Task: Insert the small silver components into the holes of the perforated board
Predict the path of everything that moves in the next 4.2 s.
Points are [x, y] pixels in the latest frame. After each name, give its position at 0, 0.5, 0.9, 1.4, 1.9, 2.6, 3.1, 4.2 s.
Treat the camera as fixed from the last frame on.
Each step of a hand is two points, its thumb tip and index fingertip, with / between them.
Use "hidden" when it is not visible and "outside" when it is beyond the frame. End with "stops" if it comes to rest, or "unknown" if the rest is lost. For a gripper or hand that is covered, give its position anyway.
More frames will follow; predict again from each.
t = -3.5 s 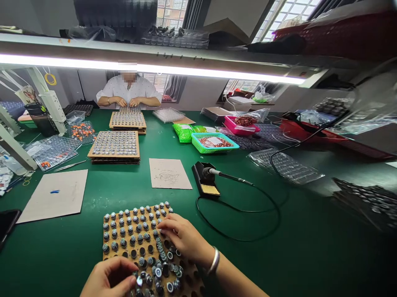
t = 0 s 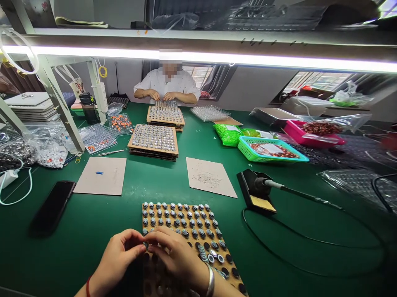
left hand: [148, 247]/[146, 244] [144, 253]/[146, 255] [142, 254]/[146, 257] [139, 249]/[142, 252] [144, 252]/[147, 255] [153, 264]/[156, 264] [152, 252]/[154, 253] [154, 277]/[158, 271]
right hand: [151, 246]/[142, 243] [152, 245]/[149, 249] [151, 247]/[146, 252] [152, 235]/[145, 241] [161, 240]/[154, 241] [172, 258]/[166, 262] [169, 257]/[167, 265] [170, 254]/[161, 255]

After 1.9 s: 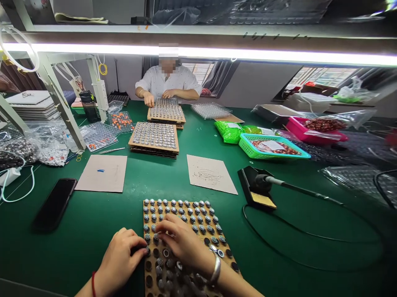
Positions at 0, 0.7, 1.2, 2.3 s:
left hand: [146, 247]/[148, 250] [154, 258]/[157, 258] [153, 247]/[155, 247] [155, 271]/[159, 264]
right hand: [161, 235]/[155, 237] [172, 252]/[167, 256] [170, 251]/[167, 259] [171, 249]/[161, 250]

